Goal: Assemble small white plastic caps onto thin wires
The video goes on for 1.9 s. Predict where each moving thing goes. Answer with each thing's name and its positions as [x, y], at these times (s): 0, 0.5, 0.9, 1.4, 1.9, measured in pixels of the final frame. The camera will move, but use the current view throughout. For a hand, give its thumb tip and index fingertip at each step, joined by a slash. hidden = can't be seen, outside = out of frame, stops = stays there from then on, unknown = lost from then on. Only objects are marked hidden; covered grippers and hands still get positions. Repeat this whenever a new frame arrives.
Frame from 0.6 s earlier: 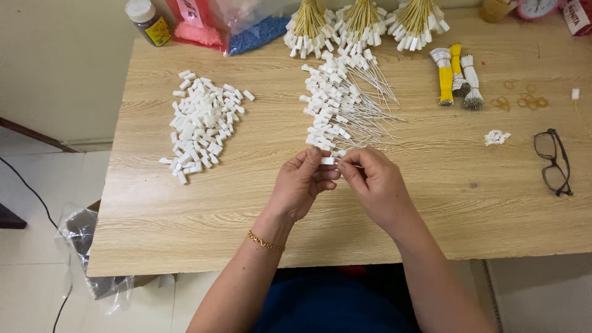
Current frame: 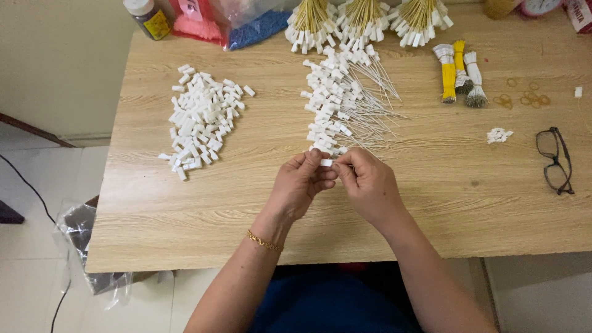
white plastic cap on thin wire: [327, 163] [312, 160] [314, 160] hidden hidden
left hand: [316, 150]/[328, 157] [304, 155]/[306, 158] [309, 165]/[309, 166] [337, 191]/[310, 144] [344, 176]/[318, 129]
right hand: [336, 161]/[339, 169] [350, 182]/[354, 172] [350, 174]/[354, 173] [341, 174]/[358, 155] [341, 165]/[350, 142]

